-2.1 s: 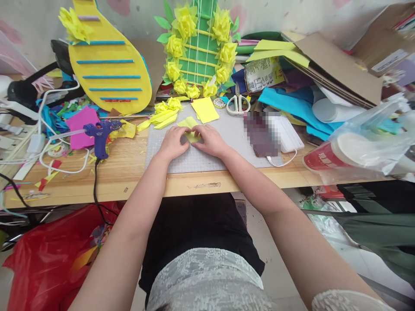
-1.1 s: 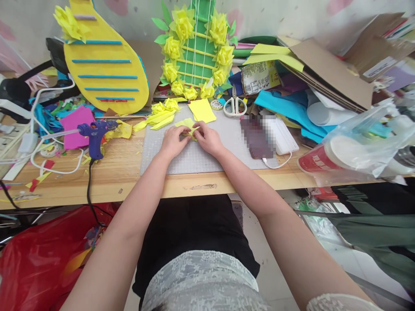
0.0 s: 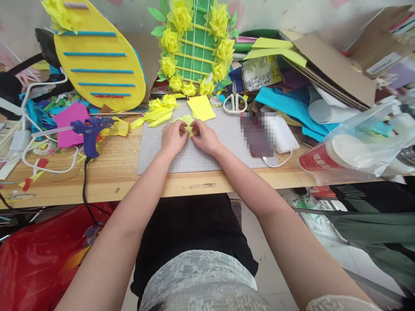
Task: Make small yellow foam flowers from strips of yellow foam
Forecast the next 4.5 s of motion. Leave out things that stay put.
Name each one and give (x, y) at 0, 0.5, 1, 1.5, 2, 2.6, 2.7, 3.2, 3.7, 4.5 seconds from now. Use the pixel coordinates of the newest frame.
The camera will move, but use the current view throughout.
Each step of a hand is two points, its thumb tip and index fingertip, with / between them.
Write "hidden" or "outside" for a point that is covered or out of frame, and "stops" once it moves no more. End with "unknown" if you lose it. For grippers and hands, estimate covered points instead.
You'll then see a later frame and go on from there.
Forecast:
left hand: (187, 133)/(188, 128) (188, 133)/(189, 134) (190, 136)/(189, 134) (180, 134)/(188, 133) (178, 137)/(185, 128) (180, 135)/(182, 125) (180, 135)/(181, 122) (179, 132)/(177, 122) (181, 128)/(177, 116) (180, 137)/(180, 121)
right hand: (194, 137)/(189, 128) (195, 135)/(189, 130) (194, 137)/(188, 134) (195, 137)/(189, 134) (201, 133)/(196, 123) (203, 133)/(197, 123) (199, 135)/(193, 123) (201, 131)/(192, 120) (198, 130)/(186, 121) (190, 135)/(187, 137)

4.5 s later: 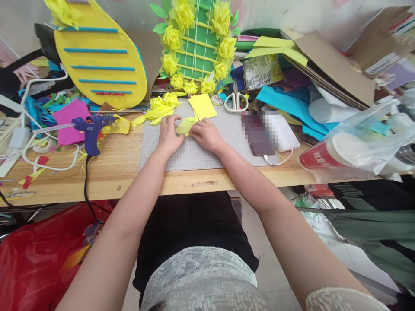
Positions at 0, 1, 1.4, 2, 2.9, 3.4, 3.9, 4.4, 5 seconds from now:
left hand: (182, 135)/(181, 119) (182, 135)/(185, 134) (183, 134)/(187, 134) (187, 134)/(186, 134) (178, 134)/(181, 131) (179, 137)/(185, 129) (172, 130)/(176, 130) (173, 136)/(182, 125) (173, 138)/(185, 126)
right hand: (191, 134)/(188, 135) (193, 132)/(191, 129) (193, 130)/(191, 131) (198, 132)/(192, 130) (197, 134)/(192, 128) (196, 136)/(190, 131) (190, 142)/(182, 135) (194, 137)/(188, 132) (183, 136)/(185, 137)

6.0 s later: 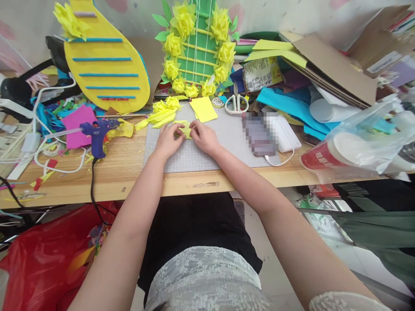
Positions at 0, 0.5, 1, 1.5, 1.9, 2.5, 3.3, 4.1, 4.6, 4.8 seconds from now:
left hand: (184, 136)/(185, 129) (183, 135)/(183, 126) (183, 134)/(185, 134) (184, 135)/(186, 135) (170, 136)/(181, 127) (179, 133)/(183, 127) stops

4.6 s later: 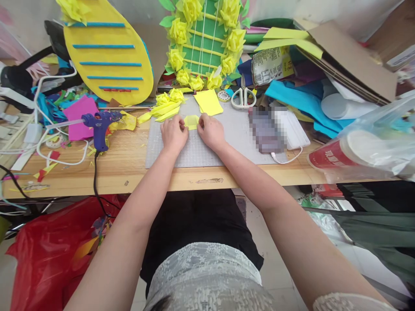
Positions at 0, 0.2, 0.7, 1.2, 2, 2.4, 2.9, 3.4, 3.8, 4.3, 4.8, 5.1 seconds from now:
left hand: (185, 128)/(186, 124) (185, 128)/(188, 128) (184, 129)/(188, 128) (184, 128)/(181, 118) (189, 120)/(185, 114) (185, 124)/(185, 109) (186, 127)/(189, 120) (188, 132)/(192, 125) (188, 128)/(189, 124) (187, 128)/(188, 119) (187, 128)/(190, 125) (190, 129)/(194, 131)
right hand: (200, 124)/(199, 123) (200, 124)/(198, 124) (203, 126)/(199, 123) (205, 126)/(200, 123) (196, 120)/(202, 114) (204, 126)/(202, 116) (209, 127)/(201, 117) (203, 130)/(199, 122) (201, 126)/(199, 120) (202, 126)/(199, 121) stops

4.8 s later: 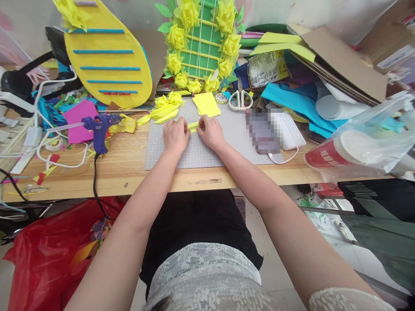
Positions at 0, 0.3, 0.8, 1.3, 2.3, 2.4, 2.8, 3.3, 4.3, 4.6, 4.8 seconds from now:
small yellow foam piece: (193, 126) (194, 126) (194, 128) (194, 128) (193, 127) (193, 127) (193, 129) (194, 131) (190, 136) (193, 135) (193, 131)
left hand: (186, 130)/(189, 127) (188, 131)/(193, 132) (192, 130)/(192, 132) (184, 134)/(192, 132) (188, 130)/(186, 126) (188, 131)/(186, 126) (188, 132)/(188, 128) (189, 133)/(191, 124) (181, 138)/(185, 138) (190, 137)/(189, 135) (190, 133)/(189, 130)
right hand: (200, 128)/(197, 126) (199, 128)/(196, 126) (198, 128)/(196, 128) (204, 128)/(197, 125) (201, 128)/(196, 119) (200, 129)/(196, 119) (198, 126)/(195, 122) (200, 130)/(195, 125) (196, 134)/(196, 135) (196, 136)/(193, 132) (195, 132)/(192, 127)

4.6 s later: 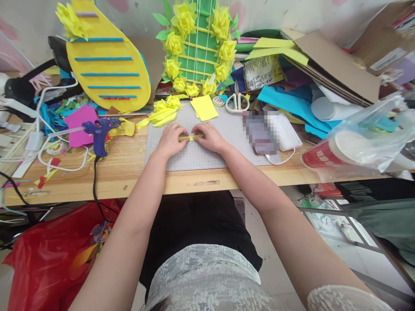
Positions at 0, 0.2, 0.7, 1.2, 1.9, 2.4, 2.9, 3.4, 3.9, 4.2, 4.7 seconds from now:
small yellow foam piece: (191, 137) (191, 134) (194, 127) (195, 128) (198, 122) (198, 126) (199, 126) (196, 127) (197, 126) stops
left hand: (188, 139)/(188, 138) (188, 135)/(187, 133) (189, 132)/(186, 126) (195, 132)/(192, 129) (196, 130)/(192, 128) (196, 132)/(194, 129) (198, 134)/(195, 132) (198, 130)/(195, 124) (195, 125)/(191, 132) stops
right hand: (194, 138)/(191, 134) (194, 135)/(191, 129) (197, 125)/(202, 119) (196, 123)/(203, 118) (192, 122)/(202, 114) (192, 123)/(201, 115) (203, 112)/(208, 113) (197, 118)/(206, 113) (196, 118)/(206, 114) (202, 115)/(211, 113) (203, 114)/(213, 112)

